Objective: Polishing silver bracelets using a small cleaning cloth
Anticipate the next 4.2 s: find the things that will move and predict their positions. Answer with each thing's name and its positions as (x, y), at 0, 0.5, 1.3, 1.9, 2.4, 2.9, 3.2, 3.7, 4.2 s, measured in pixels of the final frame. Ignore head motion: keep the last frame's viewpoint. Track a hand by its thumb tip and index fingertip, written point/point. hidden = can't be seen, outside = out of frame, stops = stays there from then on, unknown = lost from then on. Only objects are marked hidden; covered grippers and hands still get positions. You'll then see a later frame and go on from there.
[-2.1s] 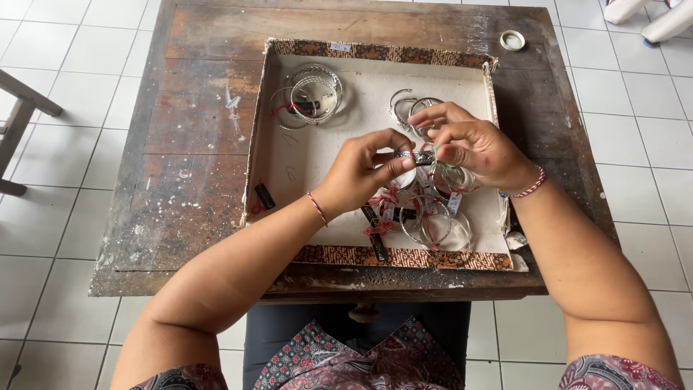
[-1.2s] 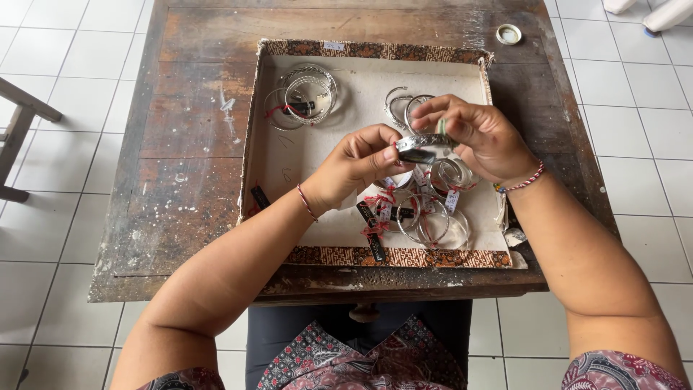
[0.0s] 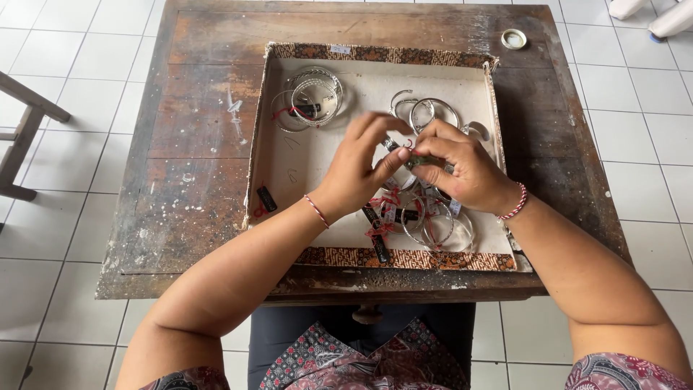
wide patterned silver bracelet with tag: (403, 153) (413, 151) (416, 167) stops
small green cleaning cloth: (424, 161) (439, 144) (435, 132) (426, 146) (428, 153) (418, 172) (423, 177) (426, 176) (429, 175)
left hand: (411, 147)/(409, 130) (395, 139)/(396, 163) (400, 152)/(396, 173) (400, 150)/(395, 170) (407, 157)/(398, 176) (404, 160)/(399, 167) (406, 159)/(406, 171) stops
right hand: (411, 164)/(413, 163) (442, 135)/(426, 144) (449, 123)/(438, 123) (443, 145)/(432, 147) (443, 142)/(430, 144) (428, 149)/(424, 156) (425, 168)/(432, 180) (422, 166)/(433, 178) (429, 167)/(435, 175)

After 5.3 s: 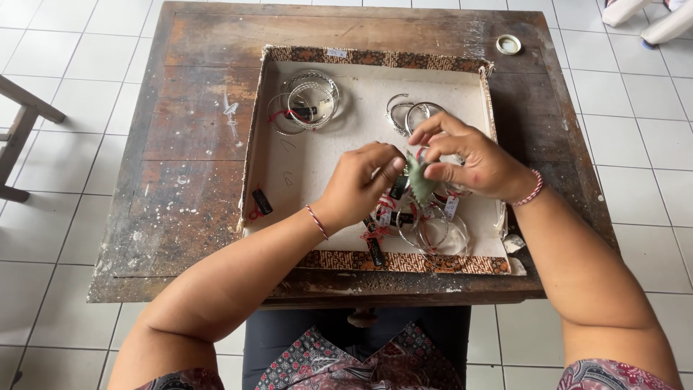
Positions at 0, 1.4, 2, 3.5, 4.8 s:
small green cleaning cloth: (420, 179) (410, 197) (419, 174) stops
left hand: (398, 160)/(397, 177) (409, 172)/(405, 183) (396, 154)/(392, 174) stops
right hand: (422, 173)/(431, 177) (406, 191)/(419, 191) (421, 165)/(427, 176) stops

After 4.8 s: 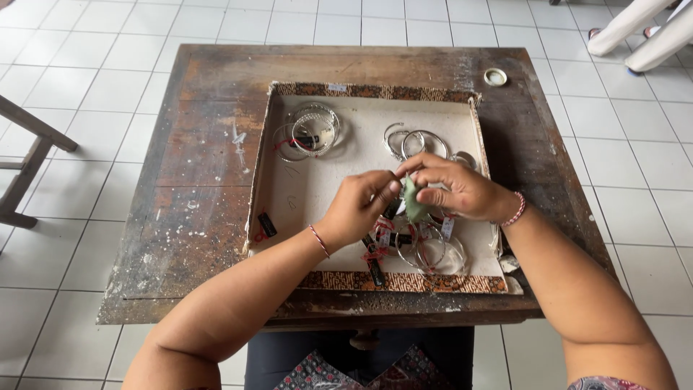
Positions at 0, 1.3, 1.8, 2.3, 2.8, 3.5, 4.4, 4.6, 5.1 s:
wide patterned silver bracelet with tag: (401, 197) (401, 193) (400, 193) hidden hidden hidden (403, 185) (406, 191) (401, 179)
small green cleaning cloth: (414, 200) (416, 194) (416, 197) (407, 207) (407, 200) (408, 203) (418, 186) stops
left hand: (395, 183)/(390, 198) (396, 183)/(399, 188) (393, 178)/(387, 203) (400, 190)/(406, 199) (405, 193)/(404, 206) (406, 194)/(400, 210) (392, 173)/(389, 179) (395, 177)/(398, 175) (385, 165)/(381, 153)
right hand: (412, 192)/(421, 203) (414, 184)/(417, 196) (410, 194)/(412, 206) (400, 201)/(407, 207) (403, 197)/(409, 207) (403, 202)/(414, 213) (417, 186)/(418, 197) (415, 192)/(422, 199) (408, 191)/(416, 196)

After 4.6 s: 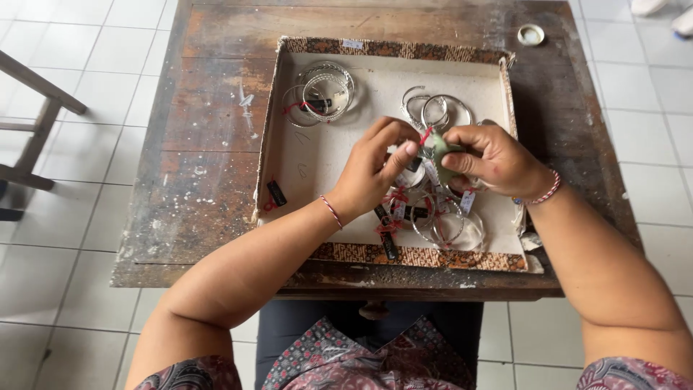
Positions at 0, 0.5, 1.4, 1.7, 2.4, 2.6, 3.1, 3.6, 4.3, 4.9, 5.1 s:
wide patterned silver bracelet with tag: (427, 160) (422, 147) (418, 149) (417, 155) (409, 146) (413, 149) (413, 156) (413, 153) (413, 166) (419, 157) (412, 166)
left hand: (415, 144)/(418, 142) (405, 131)/(400, 117) (425, 153)/(419, 145) (416, 146)/(413, 131) (420, 148)/(408, 117) (424, 150)/(410, 119) (424, 156)/(414, 134) (424, 150)/(418, 139) (421, 153)/(418, 155) (412, 142)/(414, 148) (420, 151)/(414, 162)
right hand: (436, 162)/(443, 170) (429, 161)/(436, 166) (432, 157)/(439, 163) (432, 154)/(437, 162) (429, 158)/(442, 163) (425, 169)/(440, 169) (428, 163)/(448, 170) (433, 157)/(440, 163) (426, 165)/(441, 167) (430, 158)/(433, 159) (426, 165)/(439, 163)

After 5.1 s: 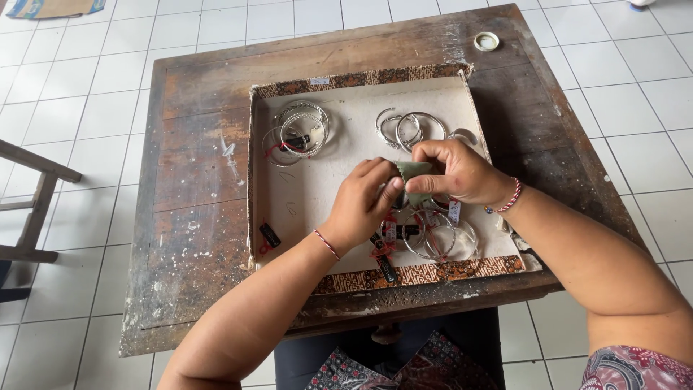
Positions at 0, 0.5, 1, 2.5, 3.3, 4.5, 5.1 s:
left hand: (399, 176)/(396, 186) (392, 173)/(395, 183) (398, 177)/(398, 185) (386, 168)/(389, 181) (400, 181)/(394, 191) (386, 174)/(392, 194) (382, 162)/(391, 184)
right hand: (408, 186)/(421, 182) (406, 178)/(413, 185) (409, 173)/(420, 180) (408, 178)/(416, 180) (403, 191)/(419, 199) (420, 184)/(430, 193) (421, 189)/(429, 197)

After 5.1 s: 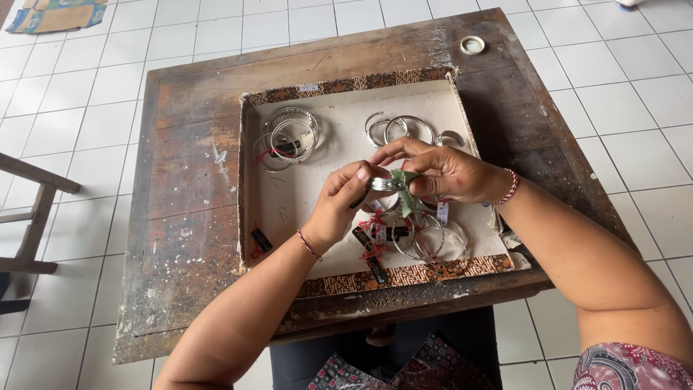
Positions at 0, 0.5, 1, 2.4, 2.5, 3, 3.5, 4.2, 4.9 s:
wide patterned silver bracelet with tag: (387, 186) (373, 172) (383, 181) (387, 175) (386, 174) (386, 183) (380, 187) (386, 192) (388, 188)
small green cleaning cloth: (404, 188) (412, 153) (402, 167) (409, 186) (406, 180) (404, 186) (397, 189) (401, 191) (407, 185)
left hand: (367, 164)/(377, 186) (352, 156)/(383, 166) (368, 165)/(373, 189) (370, 166)/(384, 172) (372, 168)/(379, 180) (376, 176)/(377, 197) (382, 186)/(382, 161) (387, 183)/(391, 191) (384, 181)/(383, 196)
right hand: (405, 190)/(414, 198) (406, 148)/(403, 152) (402, 171)/(405, 168) (406, 163)/(409, 182) (403, 163)/(404, 178) (402, 172)/(405, 185) (389, 179)/(398, 183) (394, 182)/(401, 191) (406, 174)/(413, 188)

